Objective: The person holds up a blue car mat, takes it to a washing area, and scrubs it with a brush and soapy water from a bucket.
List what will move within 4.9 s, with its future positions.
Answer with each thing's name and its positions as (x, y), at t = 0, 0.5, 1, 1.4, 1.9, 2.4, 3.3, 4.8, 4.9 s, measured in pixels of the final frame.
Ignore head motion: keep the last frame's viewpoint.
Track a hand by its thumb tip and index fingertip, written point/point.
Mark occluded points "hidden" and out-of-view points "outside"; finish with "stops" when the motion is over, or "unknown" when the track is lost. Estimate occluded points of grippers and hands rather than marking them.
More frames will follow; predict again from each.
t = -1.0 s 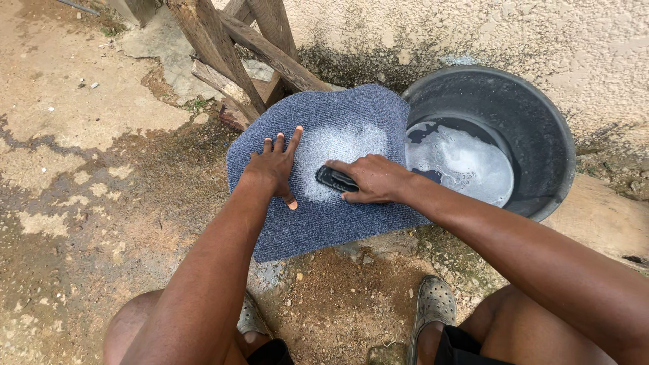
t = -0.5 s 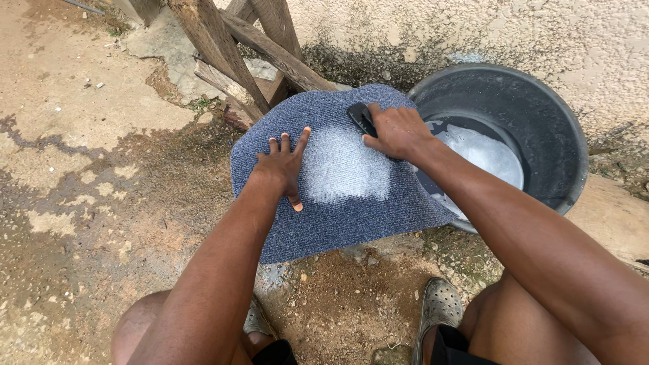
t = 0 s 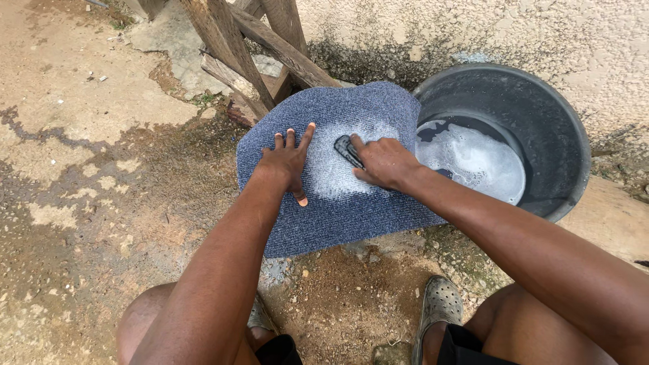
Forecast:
black scrub brush: (355, 157) (364, 132) (348, 148) (340, 165) (367, 132) (344, 177) (343, 162) (335, 176) (345, 152)
right hand: (358, 170)/(357, 136) (365, 147)/(369, 114) (350, 160)/(353, 129) (353, 179)/(342, 152) (366, 148)/(373, 111) (351, 194)/(339, 159) (353, 173)/(342, 144) (350, 192)/(329, 151) (356, 168)/(343, 129)

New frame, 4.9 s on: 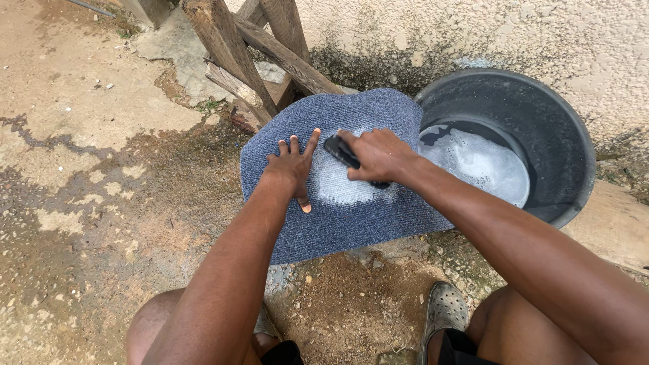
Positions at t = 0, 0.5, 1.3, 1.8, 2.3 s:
black scrub brush: (348, 157) (354, 146) (339, 185) (377, 135) (335, 188)
right hand: (358, 173)/(345, 135) (359, 164)/(361, 124) (357, 198)/(345, 178) (380, 154)/(394, 143) (348, 206)/(328, 175)

